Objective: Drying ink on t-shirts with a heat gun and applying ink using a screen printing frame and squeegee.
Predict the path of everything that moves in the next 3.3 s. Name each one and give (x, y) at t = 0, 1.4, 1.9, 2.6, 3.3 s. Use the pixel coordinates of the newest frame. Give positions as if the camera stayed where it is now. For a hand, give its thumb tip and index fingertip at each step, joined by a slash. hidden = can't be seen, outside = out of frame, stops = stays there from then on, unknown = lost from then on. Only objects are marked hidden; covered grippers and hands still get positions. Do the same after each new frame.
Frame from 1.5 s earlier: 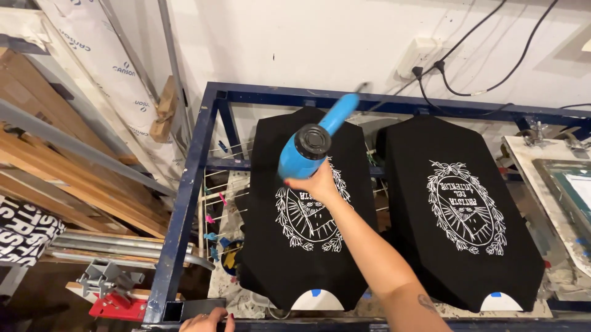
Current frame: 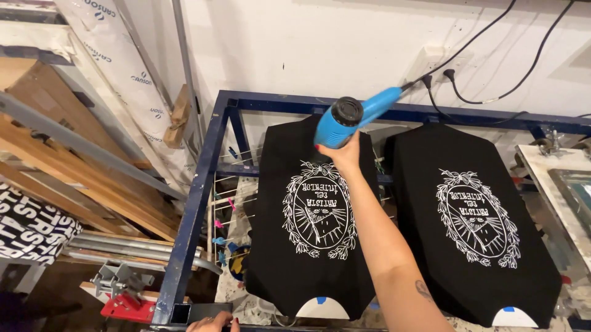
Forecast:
blue heat gun: (345, 122) (400, 175) (401, 203) (366, 209) (318, 185)
right hand: (317, 146)/(346, 121) (368, 202)/(386, 172) (372, 236)/(385, 204) (345, 247)/(353, 211) (300, 224)/(305, 191)

